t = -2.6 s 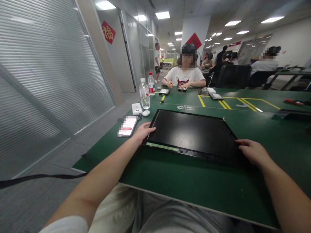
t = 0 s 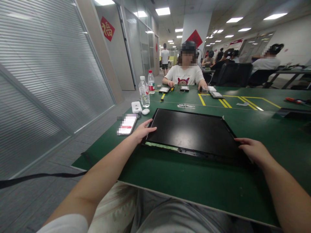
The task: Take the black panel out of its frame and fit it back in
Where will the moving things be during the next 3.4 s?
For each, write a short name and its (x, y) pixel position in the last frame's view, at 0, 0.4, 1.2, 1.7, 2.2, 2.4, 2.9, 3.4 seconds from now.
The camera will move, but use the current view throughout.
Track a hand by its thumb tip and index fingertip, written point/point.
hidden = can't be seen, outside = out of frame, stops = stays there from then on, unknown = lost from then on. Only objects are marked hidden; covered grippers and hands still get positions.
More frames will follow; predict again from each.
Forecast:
black display panel: (191, 131) (190, 131) (191, 131) (191, 129) (191, 127) (191, 127) (192, 124) (194, 123)
left hand: (158, 128)/(152, 119) (157, 129)/(155, 122) (158, 128)/(154, 122) (155, 128)/(154, 121) (155, 124)/(154, 117) (155, 123)/(155, 116) (156, 123)/(155, 113) (151, 119)/(152, 112)
right hand: (239, 146)/(233, 141) (238, 146)/(233, 141) (236, 146)/(231, 141) (236, 146)/(231, 141) (235, 144)/(232, 141) (235, 143)/(232, 140) (233, 140)/(232, 139) (240, 136)/(238, 134)

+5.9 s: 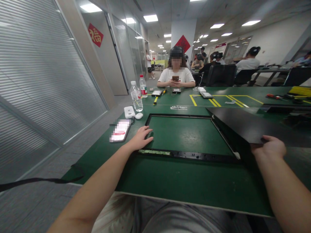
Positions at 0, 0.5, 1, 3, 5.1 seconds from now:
black display panel: (260, 126) (257, 126) hidden (253, 124) (176, 127)
left hand: (153, 138)/(153, 131) (153, 138)/(153, 132) (153, 138)/(153, 132) (153, 139)/(154, 133) (133, 119)/(137, 113)

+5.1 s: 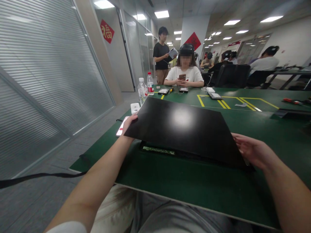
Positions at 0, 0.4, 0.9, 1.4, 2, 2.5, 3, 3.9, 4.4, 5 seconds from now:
black display panel: (182, 126) (180, 126) (186, 130) (190, 131) (190, 131) (191, 131) (189, 131) stops
left hand: (139, 116)/(143, 109) (142, 116)/(144, 109) (150, 119)/(151, 115) (153, 121)/(155, 117) (152, 124)/(154, 120) (153, 124)/(153, 120) (154, 124)/(155, 120) stops

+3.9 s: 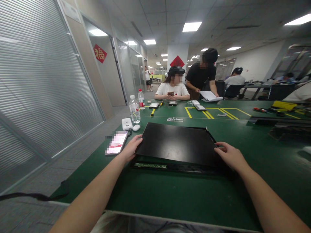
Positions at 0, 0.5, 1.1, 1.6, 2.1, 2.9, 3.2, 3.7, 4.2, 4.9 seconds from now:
left hand: (146, 138)/(145, 136) (146, 140)/(146, 135) (146, 140)/(146, 134) (145, 140)/(148, 135) (146, 141)/(147, 135) (144, 141)/(147, 136) (145, 141)/(147, 135) (145, 141)/(147, 135) (146, 139)/(147, 133) (144, 146)/(145, 141)
right hand: (214, 148)/(214, 146) (214, 148)/(214, 146) (215, 148)/(214, 147) (216, 148)/(215, 147) (217, 148)/(215, 147) (218, 148)/(217, 147) (220, 151)/(217, 149) (220, 153)/(217, 151) stops

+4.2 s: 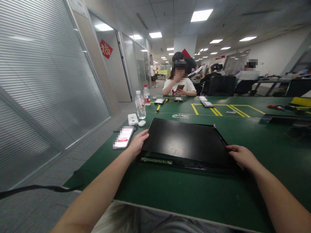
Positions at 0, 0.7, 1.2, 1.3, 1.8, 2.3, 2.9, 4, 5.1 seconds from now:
left hand: (151, 135)/(152, 129) (150, 141)/(150, 137) (150, 142)/(150, 138) (150, 142)/(150, 139) (150, 142)/(151, 138) (148, 141)/(150, 138) (155, 146)/(153, 136) (152, 143)/(155, 140) (145, 143)/(154, 140)

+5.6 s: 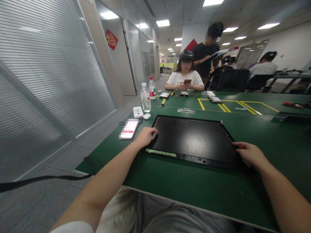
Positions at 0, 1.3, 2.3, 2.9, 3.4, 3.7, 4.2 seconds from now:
left hand: (149, 134)/(158, 134) (154, 130)/(155, 127) (155, 132)/(153, 123) (155, 130)/(157, 124) (162, 134)/(158, 129) stops

